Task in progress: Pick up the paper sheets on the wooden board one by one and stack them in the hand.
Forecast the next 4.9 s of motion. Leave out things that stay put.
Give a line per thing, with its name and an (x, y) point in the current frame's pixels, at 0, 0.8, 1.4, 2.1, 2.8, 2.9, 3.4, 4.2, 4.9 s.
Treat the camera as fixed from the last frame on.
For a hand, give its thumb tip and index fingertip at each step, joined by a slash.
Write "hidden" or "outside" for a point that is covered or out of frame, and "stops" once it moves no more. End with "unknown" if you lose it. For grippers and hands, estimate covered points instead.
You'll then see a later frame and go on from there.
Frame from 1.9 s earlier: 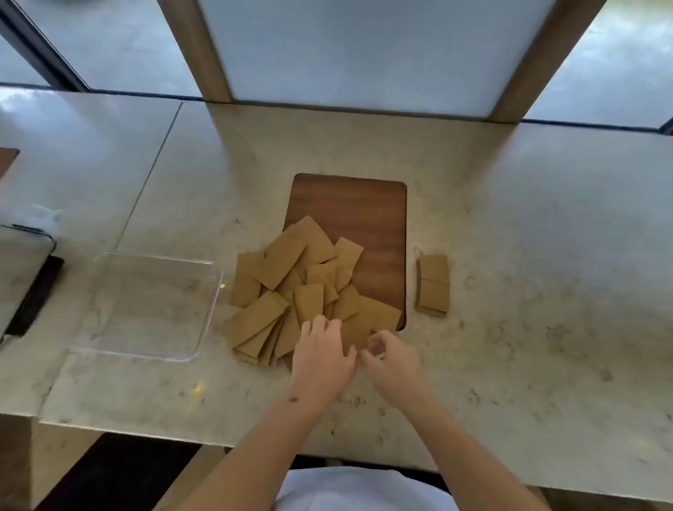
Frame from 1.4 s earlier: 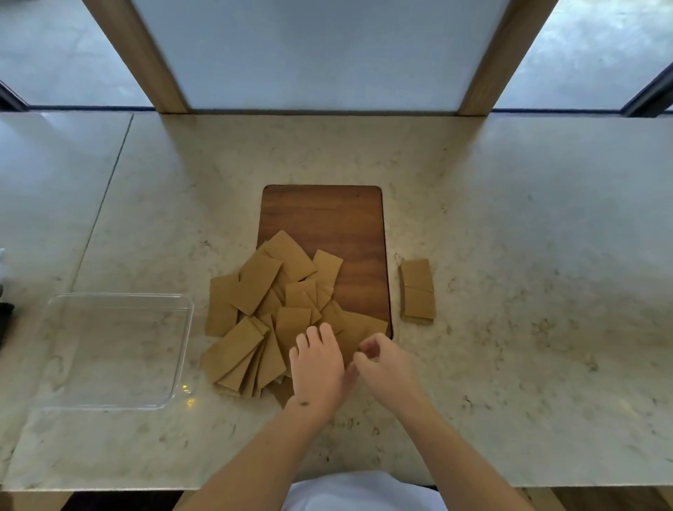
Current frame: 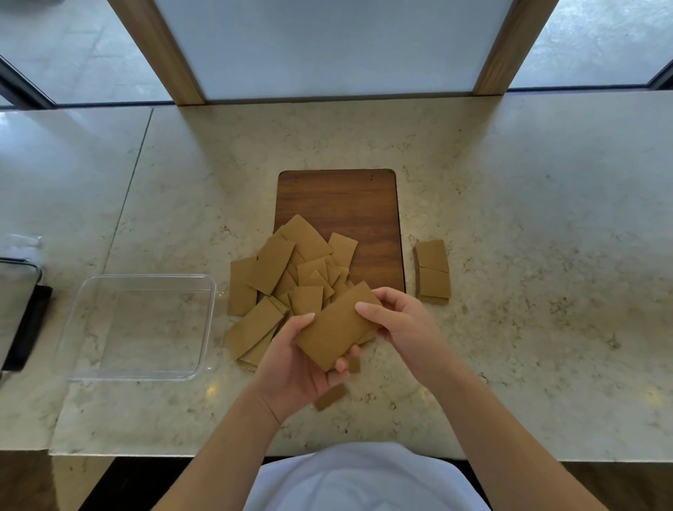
stack of brown paper sheets: (336, 327) (294, 339) (305, 355) (323, 368) (310, 377) (312, 378) (323, 384) (292, 379) (294, 377)
brown paper sheet: hidden (359, 305) (372, 322) hidden hidden hidden hidden hidden hidden
brown paper sheet: hidden hidden (324, 298) (324, 298) (344, 317) (341, 324) (292, 388) hidden hidden
left hand: (322, 313)/(359, 326) (282, 298)/(308, 302) (290, 313)/(314, 310) (338, 351)/(343, 319) (316, 334)/(328, 335) (319, 335)/(330, 336) (333, 352)/(343, 333) (287, 333)/(312, 334) (300, 337)/(309, 329)
right hand: (357, 306)/(354, 304) (359, 311)/(368, 306) (372, 324)/(384, 329) (388, 330)/(361, 320) (363, 321)/(364, 325) (364, 326)/(362, 332) (363, 349)/(334, 344) (359, 334)/(355, 336) (308, 336)/(313, 338)

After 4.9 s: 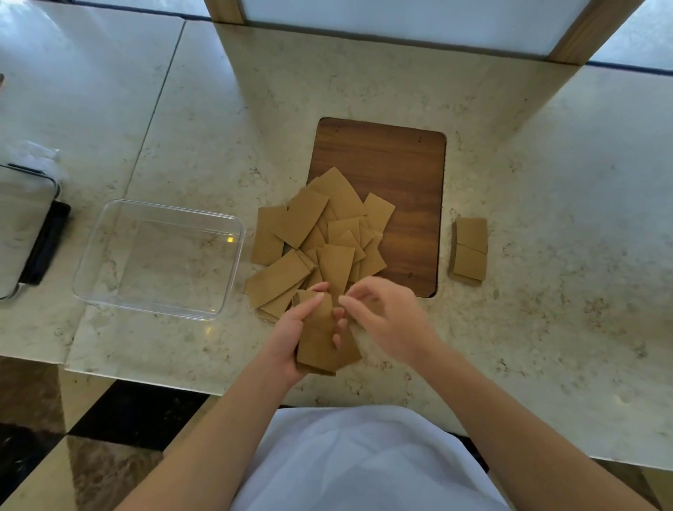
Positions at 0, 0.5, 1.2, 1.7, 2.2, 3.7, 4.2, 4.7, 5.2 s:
stack of brown paper sheets: (317, 335) (294, 332) (303, 331) (259, 346) (268, 344) (261, 342) (263, 345) (253, 341) (254, 352)
brown paper sheet: hidden hidden hidden hidden (304, 266) (299, 292) (300, 351) hidden hidden
brown paper sheet: hidden hidden hidden hidden hidden hidden hidden (282, 279) (281, 250)
left hand: (328, 296)/(337, 290) (295, 288)/(309, 289) (307, 289)/(323, 288) (248, 301)/(268, 303) (266, 300)/(283, 300) (252, 293)/(271, 297) (242, 285)/(288, 296) (262, 310)/(275, 288) (256, 308)/(273, 307)
right hand: (342, 296)/(344, 300) (326, 284)/(344, 254) (283, 343)/(292, 337) (287, 288)/(272, 255) (307, 256)/(298, 279) (295, 285)/(285, 298) (303, 361)/(299, 358) (273, 273)/(276, 256) (287, 266)/(294, 271)

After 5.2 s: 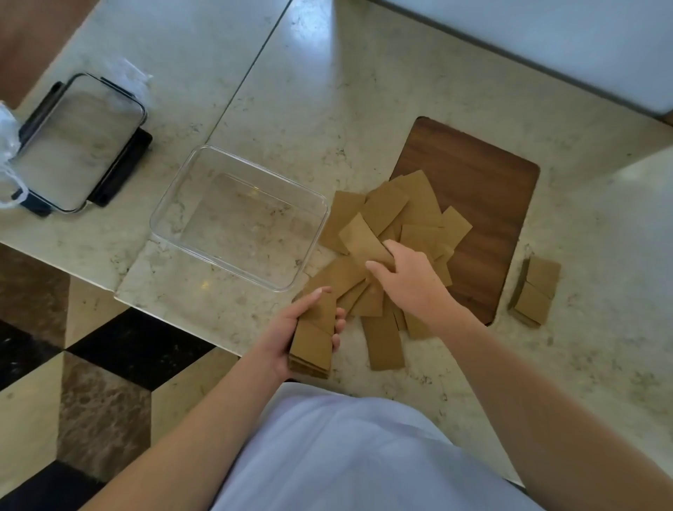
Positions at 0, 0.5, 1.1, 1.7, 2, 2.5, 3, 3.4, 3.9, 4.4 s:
stack of brown paper sheets: (313, 335) (328, 349) (321, 336) (319, 339) (323, 346) (344, 354) (348, 357) (349, 351) (335, 340) (312, 352)
brown paper sheet: (366, 243) (346, 321) hidden hidden hidden hidden hidden hidden hidden hidden
brown paper sheet: hidden hidden (341, 271) (344, 274) (363, 279) (415, 330) (356, 345) hidden hidden hidden
brown paper sheet: hidden hidden hidden hidden hidden hidden hidden hidden (363, 276) (373, 315)
left hand: (328, 294)/(338, 296) (343, 280)/(379, 317) (320, 280)/(338, 293) (324, 286)/(334, 295) (332, 296)/(340, 304) (361, 306)/(364, 313) (350, 292)/(386, 319) (375, 321)/(377, 307) (354, 309)/(354, 290) (329, 316)/(334, 306)
right hand: (369, 261)/(373, 268) (352, 321)/(369, 324) (339, 277)/(364, 256) (343, 284)/(366, 260) (375, 277)/(395, 278) (410, 302)/(410, 297) (358, 291)/(344, 310) (371, 278)/(366, 293) (352, 302)/(370, 268) (380, 308)/(372, 298)

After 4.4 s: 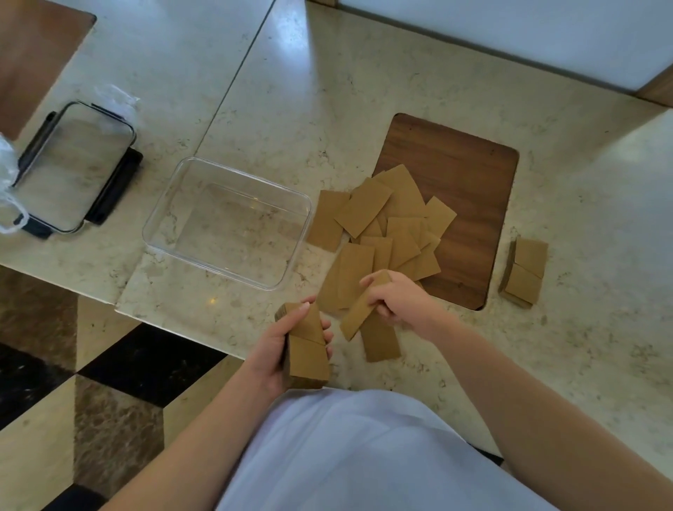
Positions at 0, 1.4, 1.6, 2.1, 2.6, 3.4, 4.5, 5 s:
stack of brown paper sheets: (305, 346) (333, 345) (324, 342) (325, 342) (328, 333) (333, 332) (331, 326) (312, 326)
brown paper sheet: (354, 272) (354, 272) (353, 277) (373, 281) (330, 320) hidden hidden hidden
left hand: (319, 309)/(325, 300) (340, 302)/(356, 295) (319, 288)/(339, 303) (325, 288)/(339, 305) (321, 283)/(347, 288) (320, 279)/(351, 293) (345, 288)/(345, 279) (309, 281)/(326, 288)
right hand: (369, 299)/(361, 290) (367, 281)/(376, 259) (351, 292)/(363, 248) (379, 272)/(379, 282) (357, 290)/(348, 291) (345, 302)/(333, 292) (350, 250)/(363, 256) (353, 270)/(358, 254)

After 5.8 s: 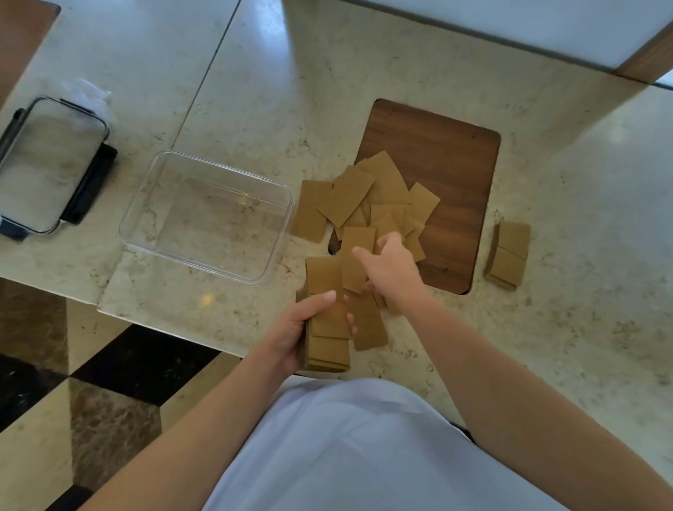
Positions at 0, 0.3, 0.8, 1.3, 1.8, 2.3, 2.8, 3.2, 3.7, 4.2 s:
stack of brown paper sheets: (326, 325) (318, 323) (312, 325) (328, 321) (347, 306) (331, 307) (319, 302) (324, 303) (328, 325) (316, 325)
brown paper sheet: (356, 256) (348, 256) (370, 277) (337, 293) hidden hidden hidden hidden hidden hidden
brown paper sheet: (368, 321) (368, 321) (368, 321) (368, 321) (368, 321) (368, 321) (368, 321) (368, 321) (362, 314) (355, 306)
brown paper sheet: hidden hidden hidden (369, 240) (369, 240) (369, 240) (349, 235) (364, 216) (384, 223) (384, 223)
left hand: (343, 301)/(352, 302) (336, 310)/(350, 294) (328, 289)/(334, 279) (310, 266)/(347, 280) (342, 263)/(359, 260) (323, 266)/(338, 259) (318, 268)/(332, 254) (323, 271)/(331, 255) (334, 295)/(340, 274) (320, 288)/(323, 277)
right hand: (354, 248)/(376, 246) (350, 275)/(359, 235) (375, 259)/(377, 273) (352, 305)/(336, 288) (335, 317)/(350, 279) (369, 253)/(378, 230) (372, 255)/(350, 218) (349, 236)/(382, 218) (339, 294)/(342, 307) (341, 325)/(372, 311)

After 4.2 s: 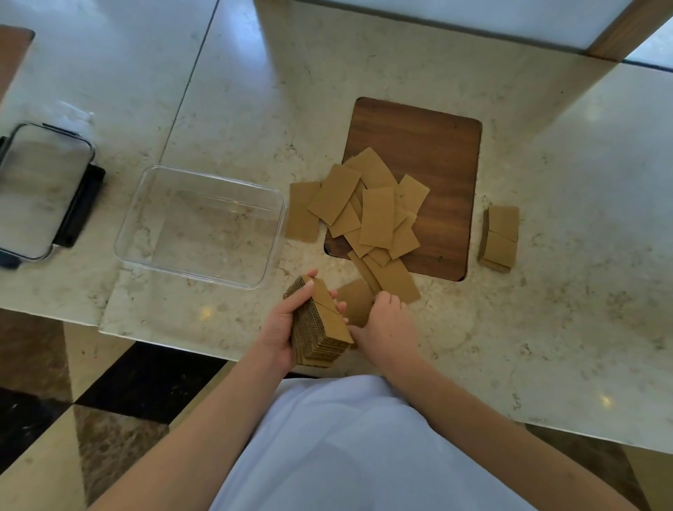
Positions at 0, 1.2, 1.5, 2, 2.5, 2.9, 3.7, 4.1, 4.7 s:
stack of brown paper sheets: (320, 322) (339, 279) (338, 281) (339, 296) (344, 317) (361, 312) (339, 294) (351, 304) (366, 310)
brown paper sheet: (377, 217) (379, 212) (371, 218) (385, 221) (365, 294) (372, 291) hidden hidden hidden
brown paper sheet: hidden hidden hidden (380, 245) (380, 245) (380, 245) (368, 231) (384, 242) hidden
left hand: (321, 286)/(323, 275) (341, 239)/(348, 236) (341, 242)/(345, 239) (341, 256)/(341, 249) (338, 260)/(354, 260) (367, 274)/(365, 265) (336, 251)/(346, 249) (347, 260)/(353, 258) (381, 273)/(373, 261)
right hand: (344, 321)/(373, 305) (374, 206)/(401, 194) (362, 224)/(387, 201) (385, 219)/(395, 213) (377, 311)/(371, 299) (387, 319)/(365, 285) (372, 236)/(380, 234) (384, 257)/(385, 255) (379, 268)/(383, 295)

